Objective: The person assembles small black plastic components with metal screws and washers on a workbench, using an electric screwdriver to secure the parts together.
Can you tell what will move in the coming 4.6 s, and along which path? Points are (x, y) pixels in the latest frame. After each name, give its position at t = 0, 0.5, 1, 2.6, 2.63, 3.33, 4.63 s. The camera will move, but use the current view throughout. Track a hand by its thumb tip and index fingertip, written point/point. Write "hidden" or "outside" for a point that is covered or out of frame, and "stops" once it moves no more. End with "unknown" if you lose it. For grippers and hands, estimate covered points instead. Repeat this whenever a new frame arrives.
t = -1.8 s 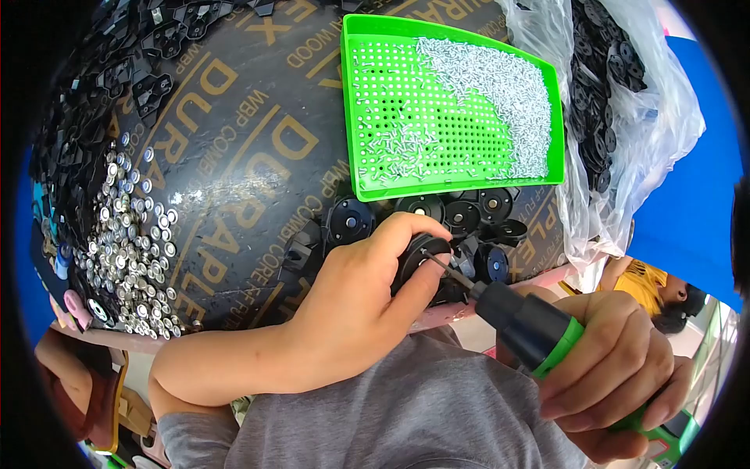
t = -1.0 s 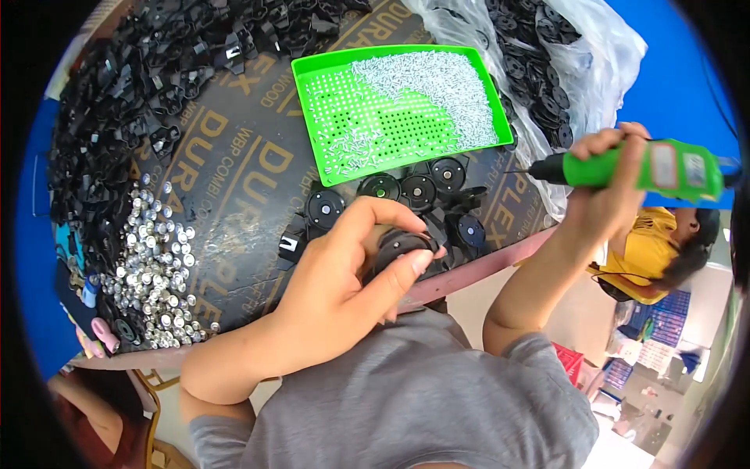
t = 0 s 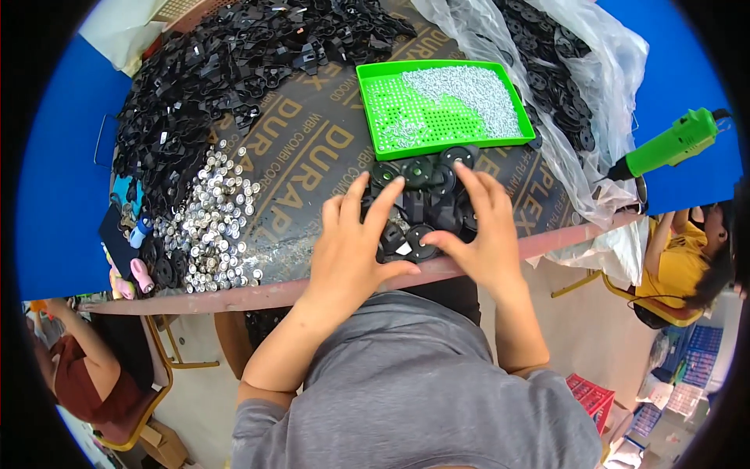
bunch of black wheel assemblies: (424, 213) (441, 210) (387, 226) hidden hidden hidden hidden
small bunch of black wheel assemblies: (434, 168) (434, 168) (434, 168) (398, 213) (397, 217) hidden hidden
left hand: (405, 270)/(394, 185) (423, 256)/(422, 197) (357, 288)/(338, 258) (402, 243)/(393, 183) (402, 248)/(393, 188) (250, 391)/(216, 366) (313, 145)/(319, 106)
right hand: (426, 238)/(463, 167) (428, 214)/(444, 178) (346, 267)/(358, 206) (392, 195)/(401, 170) (389, 198)/(396, 175) (228, 387)/(219, 364) (400, 176)/(392, 176)

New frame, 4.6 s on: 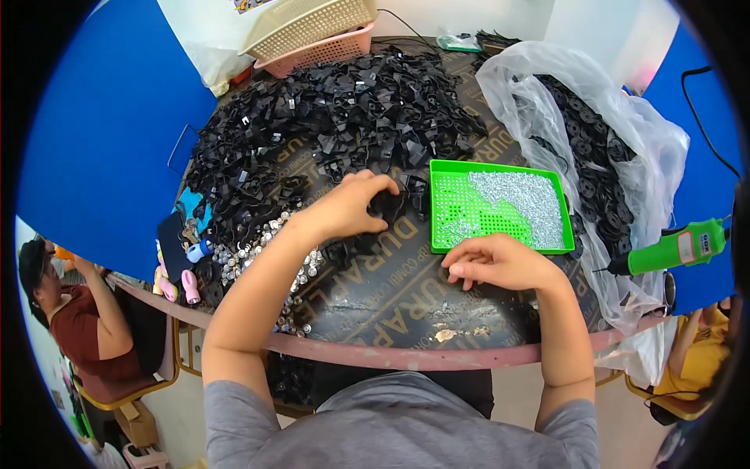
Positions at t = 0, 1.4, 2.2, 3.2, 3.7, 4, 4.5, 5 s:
black plastic bracket: hidden (482, 297) (452, 298) stops
black plastic bracket: hidden hidden (533, 306) (513, 307) stops
black plastic bracket: hidden hidden (400, 304) (345, 297) stops
black plastic bracket: hidden (392, 283) (382, 266) (382, 266) (382, 264) (382, 272) stops
black plastic bracket: hidden (419, 212) (419, 212) (419, 212) (419, 212) (418, 216) (408, 265) (408, 265)
black plastic bracket: hidden (398, 202) (398, 202) (398, 202) (398, 202) (398, 202) (398, 202) (457, 227)
black plastic bracket: hidden (336, 223) (336, 223) (336, 223) (336, 223) (336, 223) (347, 228) (365, 237)
left hand: (380, 225)/(392, 191) (383, 311)/(400, 304) (396, 325)/(408, 312) (420, 352)/(435, 336) (374, 280)/(385, 261) (356, 272)/(359, 243) (333, 232)/(350, 213) (357, 227)/(370, 218)
right hand: (452, 273)/(445, 270) (483, 341)/(469, 322) (527, 302)/(537, 288) (450, 356)/(446, 334) (433, 291)/(447, 258) (421, 229)/(413, 203) (406, 219)/(406, 194) (463, 234)/(462, 213)

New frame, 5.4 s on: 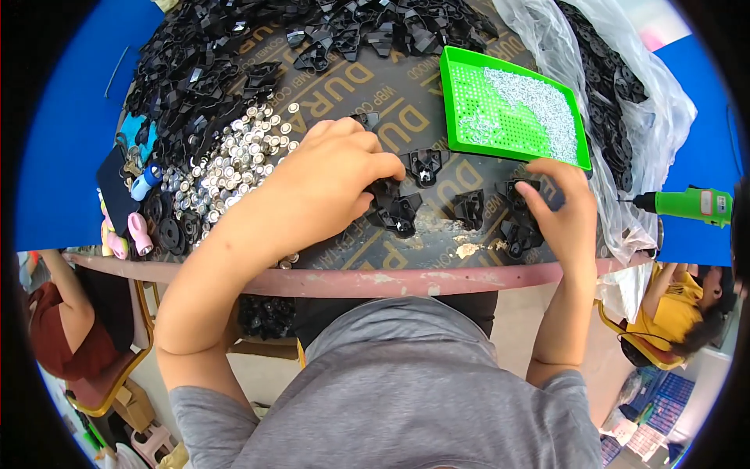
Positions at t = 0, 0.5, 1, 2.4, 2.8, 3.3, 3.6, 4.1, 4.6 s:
black plastic bracket: hidden (332, 217) (338, 239) hidden hidden (398, 243) stops
black plastic bracket: (398, 212) (418, 230) (406, 244) (406, 244) (419, 246) (468, 249) stops
black plastic bracket: (544, 221) (544, 221) hidden hidden hidden (546, 243) (541, 259) hidden hidden
black plastic bracket: (423, 165) (423, 165) (423, 165) (517, 194) stops
black plastic bracket: (527, 190) (517, 192) hidden hidden (555, 219) (566, 211) stops
black plastic bracket: hidden hidden hidden hidden hidden hidden (333, 49) (326, 46) (427, 118)
left hand: (362, 196)/(392, 170) (336, 237)/(332, 182) (366, 255)/(328, 219) (406, 199)/(420, 146) (446, 268)/(459, 225) (397, 140)/(406, 82) (345, 80)/(339, 26) (336, 52)/(328, 34) (451, 151)/(446, 119)
right hand: (523, 191)/(530, 173) (417, 242)/(415, 210) (501, 223)/(503, 186) (531, 208)/(538, 178) (552, 223)/(554, 202) (532, 247)/(543, 225) (520, 254)/(521, 241) (545, 232)/(548, 221) (498, 227)/(523, 152)

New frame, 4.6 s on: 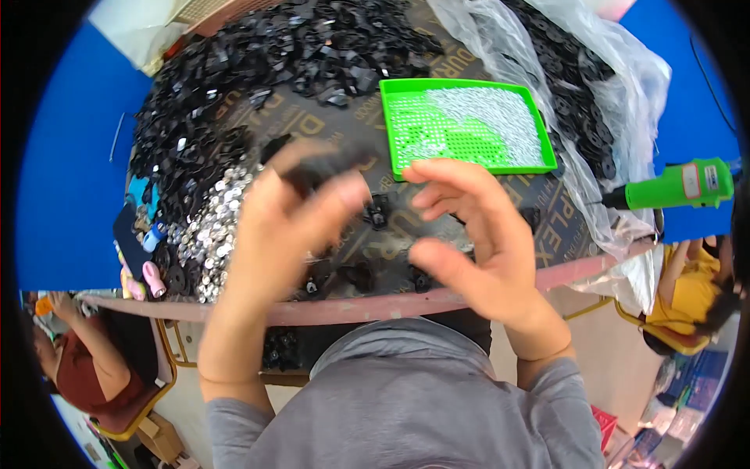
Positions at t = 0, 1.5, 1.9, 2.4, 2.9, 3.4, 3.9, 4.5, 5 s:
black plastic bracket: (332, 168) (354, 162) (355, 156) stops
black plastic bracket: (277, 149) (277, 149) (277, 149) (269, 147) (302, 141) stops
black plastic bracket: hidden (325, 96) (325, 96) (325, 96) (325, 96) (326, 97) (387, 152) (427, 227) (427, 227)
left hand: (354, 193)/(354, 163) (358, 173)/(329, 139) (335, 168)/(369, 126) (267, 170)/(274, 134) (275, 157)/(305, 138) (334, 110)/(324, 86) (354, 141)/(357, 133) (407, 222)/(405, 209) (406, 233)/(411, 203)
right hand: (407, 254)/(416, 178) (563, 266)/(565, 247) (566, 272)/(563, 255) (566, 275)/(564, 260) (561, 275)/(560, 261) (560, 274)/(558, 260) (554, 274)/(556, 261) (494, 227)/(492, 198) (544, 215)/(548, 193)

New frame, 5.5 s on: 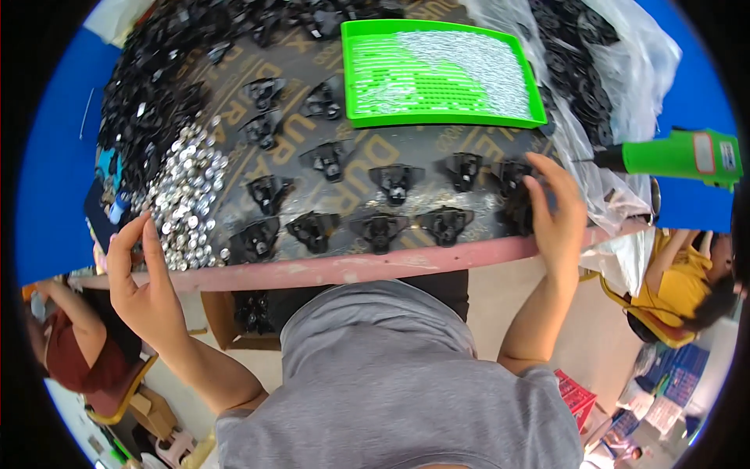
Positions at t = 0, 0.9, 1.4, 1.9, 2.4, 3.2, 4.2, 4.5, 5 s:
round silver washer: hidden hidden hidden hidden hidden (207, 216) (208, 214) (243, 101) (269, 86)
left hand: (149, 231)/(146, 220) (211, 235)/(193, 217) (185, 234)/(174, 226) (198, 223)/(186, 214) (179, 229)/(171, 227) (207, 226)/(196, 206) (208, 224)/(194, 207) (201, 217)/(195, 207) (215, 226)/(202, 211)
right hand: (533, 180)/(535, 159) (585, 212)/(583, 204) (253, 207)/(238, 192) (238, 184)/(235, 177) (286, 120)/(283, 113) (253, 143)/(243, 131) (219, 220)/(205, 206) (258, 104)/(256, 102) (276, 85)/(285, 76)

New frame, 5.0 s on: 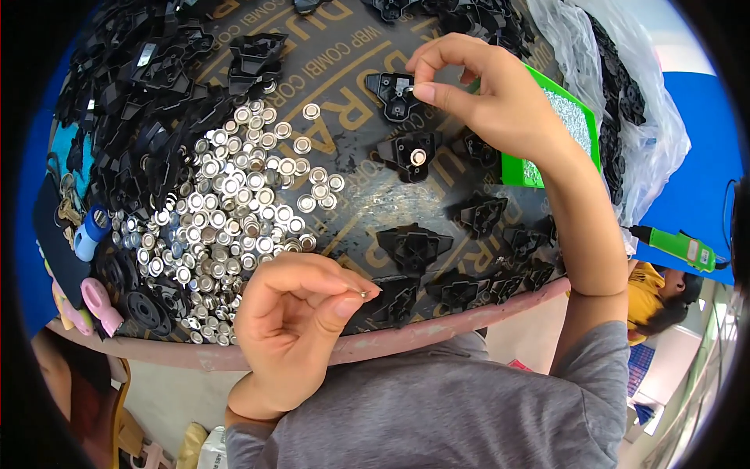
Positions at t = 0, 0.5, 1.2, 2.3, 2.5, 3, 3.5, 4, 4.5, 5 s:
black plastic bracket: (478, 149) (478, 149) (478, 149) (478, 149) (485, 149) (469, 146) (465, 141) (486, 154) (477, 142) (470, 140)
round silver washer: (363, 294) (367, 292) (375, 326) (483, 142) (476, 139) (473, 139) (466, 136) hidden hidden hidden
left hand: (355, 301)/(334, 283) (359, 301)/(339, 280) (362, 329)/(339, 323) (242, 258)/(233, 258) (238, 266)/(228, 268) (259, 276)/(251, 273) (278, 280)/(270, 275) (320, 299)/(312, 296) (349, 305)/(342, 300) (366, 310)/(353, 301)
right hand: (419, 92)/(425, 82) (410, 95)/(417, 88) (399, 324)/(402, 311) (493, 142)/(496, 137) (484, 139)/(487, 134) (481, 142)/(487, 135) (472, 139)/(481, 130) (496, 158)/(497, 142) (479, 158)/(486, 146) (478, 150)/(481, 143)

